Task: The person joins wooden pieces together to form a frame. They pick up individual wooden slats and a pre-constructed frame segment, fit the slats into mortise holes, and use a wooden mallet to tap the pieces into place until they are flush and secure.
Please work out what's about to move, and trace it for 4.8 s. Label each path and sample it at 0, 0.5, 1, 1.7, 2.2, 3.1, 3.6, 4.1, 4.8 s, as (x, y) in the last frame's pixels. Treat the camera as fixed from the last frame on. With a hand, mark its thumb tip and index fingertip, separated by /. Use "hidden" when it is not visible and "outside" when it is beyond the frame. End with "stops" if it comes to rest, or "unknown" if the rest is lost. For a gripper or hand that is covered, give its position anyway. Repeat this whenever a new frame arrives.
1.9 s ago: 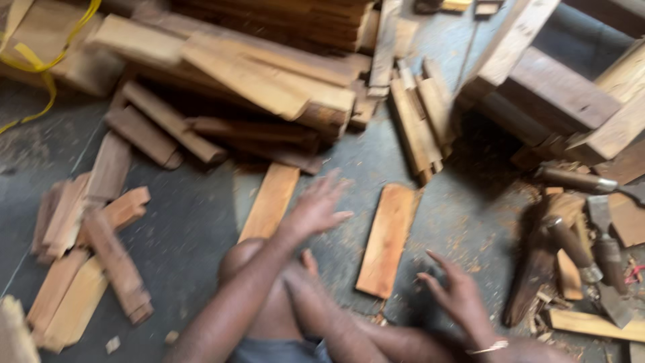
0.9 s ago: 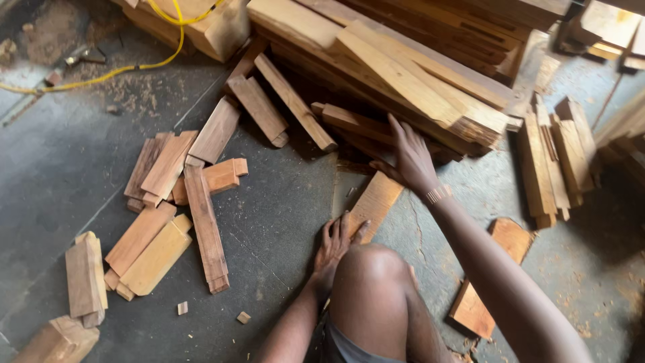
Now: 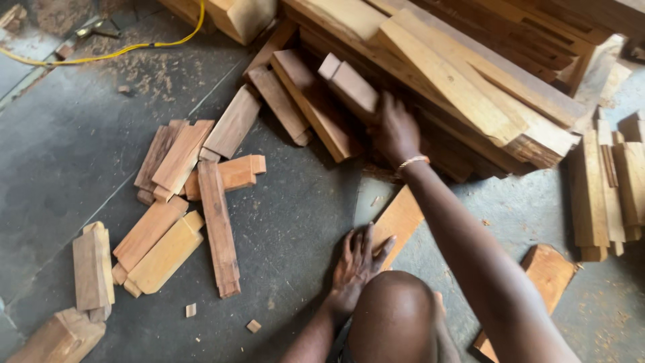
long mortised rail with yellow edge: (494, 69) (494, 69) (494, 69) (494, 69) (494, 69) (503, 36) (545, 61) outside outside
long brown mortised rail: hidden hidden hidden hidden hidden (491, 78) (531, 107) outside (579, 284)
long dark tenoned slat: (368, 101) (390, 114) stops
left hand: (380, 266)/(390, 233) (377, 259)/(386, 228) (420, 228)/(427, 192) (414, 235)/(421, 202) (410, 237)/(415, 201) (412, 238)/(416, 205) (411, 239)/(414, 205) (439, 234)/(423, 205) (619, 310)/(549, 285)
right hand: (366, 131)/(384, 90) (459, 256)/(475, 228) (599, 201)/(622, 183) (572, 117)/(576, 96) (560, 155)/(570, 115) (586, 144)/(625, 93) (628, 142)/outside outside outside

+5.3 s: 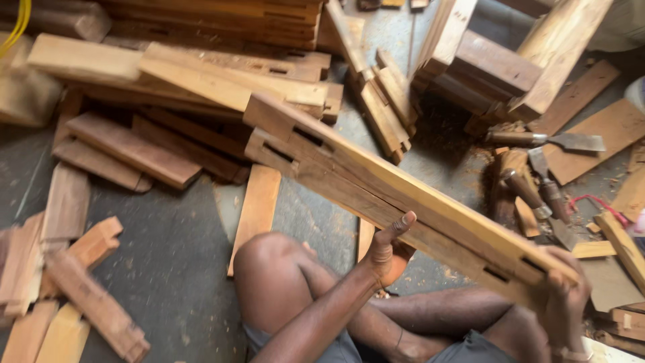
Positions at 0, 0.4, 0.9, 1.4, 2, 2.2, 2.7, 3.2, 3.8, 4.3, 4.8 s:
long mortised rail with yellow edge: (413, 192) (364, 201) (345, 203) (345, 212) (343, 210) (340, 208) (339, 209) (338, 206) (343, 206) (348, 212) (339, 204)
long brown mortised rail: (393, 219) (357, 220) (346, 224) (348, 236) (346, 229) (342, 229) (340, 230) (341, 227) (344, 226) (359, 232) (357, 225)
flat orange wooden block with rounded end: (369, 238) (369, 238) (369, 238) (369, 238) (369, 238) (369, 238) (369, 238) (369, 238) (369, 238) (369, 238) (392, 211)
left hand: (411, 218)/(417, 206) (362, 215)/(371, 205) (352, 213)/(358, 216) (293, 208)/(277, 198) (252, 202)/(226, 184) (253, 205)/(225, 185) (250, 205)/(225, 185) (249, 202)/(222, 180) (248, 203)/(217, 190) (325, 235)/(335, 175) (350, 240)/(376, 194)
right hand: (555, 281)/(542, 257) (476, 212)/(470, 205) (449, 207)/(445, 205) (445, 210)/(442, 210) (442, 217)/(442, 209) (438, 215)/(440, 210) (437, 216)/(438, 209) (438, 216)/(439, 206) (440, 217)/(440, 212) (414, 233)/(419, 228) (371, 254)/(403, 252)

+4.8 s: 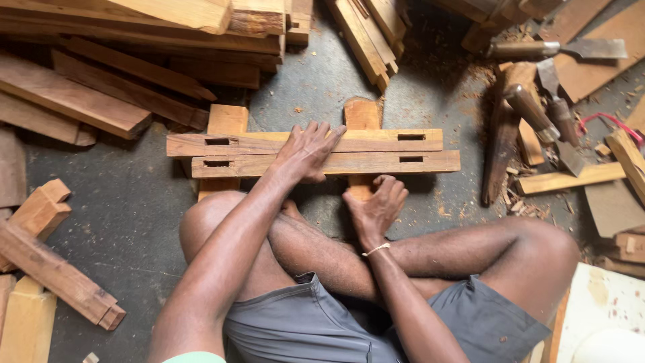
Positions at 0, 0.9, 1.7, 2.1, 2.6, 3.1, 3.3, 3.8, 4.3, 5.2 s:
long mortised rail with yellow edge: (302, 142) (301, 142) (309, 138) (313, 136) (307, 136) (313, 139) (310, 139) (310, 135) stops
long dark tenoned slat: (141, 69) (141, 69) (141, 69) (113, 65) (122, 74) (90, 104) (102, 116) (110, 127) (50, 120) (94, 94)
flat orange wooden block with rounded end: (363, 146) (392, 153) (398, 151) stops
left hand: (319, 182)/(343, 127) (318, 179)/(340, 125) (233, 57)/(206, 41) (153, 72)/(126, 80) (150, 85)/(154, 86) (167, 153)/(172, 124) (171, 163)/(179, 136) (177, 166)/(180, 135) (160, 155)/(154, 126) (160, 112)/(69, 79)
right hand: (343, 194)/(377, 189) (380, 192)/(399, 187) (388, 153)/(401, 151) (382, 134)/(387, 135) stops

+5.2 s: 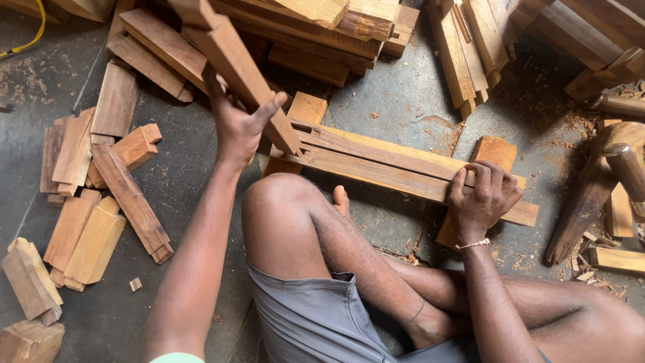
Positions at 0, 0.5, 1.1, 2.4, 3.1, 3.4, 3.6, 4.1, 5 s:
long mortised rail with yellow edge: (398, 153) (394, 153) (400, 156) (395, 154) (391, 145) (390, 148) (394, 145) (388, 143) (433, 174)
long brown mortised rail: (403, 180) (400, 180) (405, 183) (400, 182) (399, 175) (394, 174) (398, 176) (395, 174) (443, 204)
long dark tenoned slat: (242, 76) (271, 68) (290, 93) (278, 124) stops
short orange tenoned slat: (129, 151) (129, 151) (129, 151) (129, 151) (129, 151) (129, 151) (125, 155) (119, 156) (542, 211)
left hand: (281, 102)/(220, 59) (305, 92)/(258, 48) (319, 133)/(288, 88) (288, 154)/(292, 141) (188, 187)/(168, 171) (146, 209)/(119, 180) (147, 177)/(124, 140) (144, 174)/(118, 134) (492, 259)/(480, 178)
right hand: (465, 172)/(470, 173) (464, 172)/(469, 174) (465, 172)/(470, 174) (463, 171)/(470, 173) (475, 175)/(477, 173) (487, 179)/(485, 177) (490, 180)/(487, 176) (477, 180)/(477, 177) (614, 247)/(562, 190)

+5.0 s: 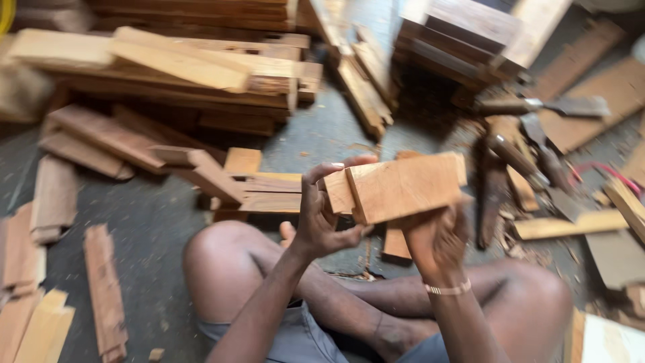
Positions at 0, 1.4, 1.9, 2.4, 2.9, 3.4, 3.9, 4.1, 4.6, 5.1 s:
long mortised rail with yellow edge: (282, 183) (282, 183) (282, 183) (282, 183) (282, 183) (282, 183) (282, 183) (282, 183) (301, 184) (296, 188)
long brown mortised rail: (282, 203) (282, 203) (282, 203) (282, 203) (282, 203) (327, 198) (320, 200) (319, 200) (311, 204) (307, 206)
short orange tenoned slat: (398, 188) (446, 178) (448, 176) (416, 177) (450, 199) (448, 182) (433, 187) (430, 191) (425, 188) (420, 197)
left hand: (377, 235)/(345, 172) (382, 206)/(396, 211) (380, 204)/(388, 209) (403, 220)/(388, 220) (454, 191)/(451, 177) (333, 217)/(350, 183) (331, 208)/(351, 187) (334, 215)/(351, 188) (338, 222)/(360, 173) (336, 219)/(360, 172)
right hand: (465, 204)/(431, 169) (455, 184)/(465, 147) (444, 174)/(481, 163) (433, 195)/(452, 149) (417, 198)/(440, 172) (454, 194)/(469, 164) (442, 197)/(452, 176) (433, 201)/(448, 182) (427, 200)/(441, 181) (423, 204)/(438, 186)

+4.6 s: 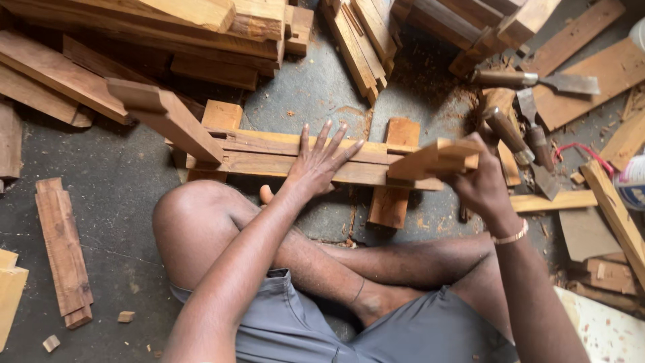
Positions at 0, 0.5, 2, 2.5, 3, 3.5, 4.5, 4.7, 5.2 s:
long mortised rail with yellow edge: (307, 145) (300, 148) (296, 146) (297, 146) (299, 146) (299, 147) (306, 145) (308, 132) (304, 117)
long brown mortised rail: (310, 169) (307, 170) (307, 171) (305, 171) (308, 172) (306, 172) (304, 171) (306, 158) (298, 141)
long dark tenoned slat: (171, 121) (171, 121) (171, 121) (171, 121) (171, 121) (171, 121) (156, 127) (150, 127) (151, 97)
short orange tenoned slat: (431, 161) (424, 169) (426, 155) (428, 168) (429, 166) (428, 168) (495, 170) (493, 161) (402, 177)
left hand: (331, 192)/(360, 142) (330, 189)/(359, 141) (333, 165)/(376, 155) (359, 196)/(383, 165) (374, 197)/(384, 169) (369, 187)/(386, 173) (318, 166)/(331, 161) (320, 158)/(329, 145) (320, 154)/(317, 110)
right hand: (431, 174)/(447, 155) (426, 177)/(443, 160) (432, 168)/(433, 154) (430, 182)/(432, 169) (430, 182)/(432, 171) (414, 184)/(422, 165) (473, 185)/(495, 171) (481, 173)/(498, 162) (411, 179)/(409, 165)

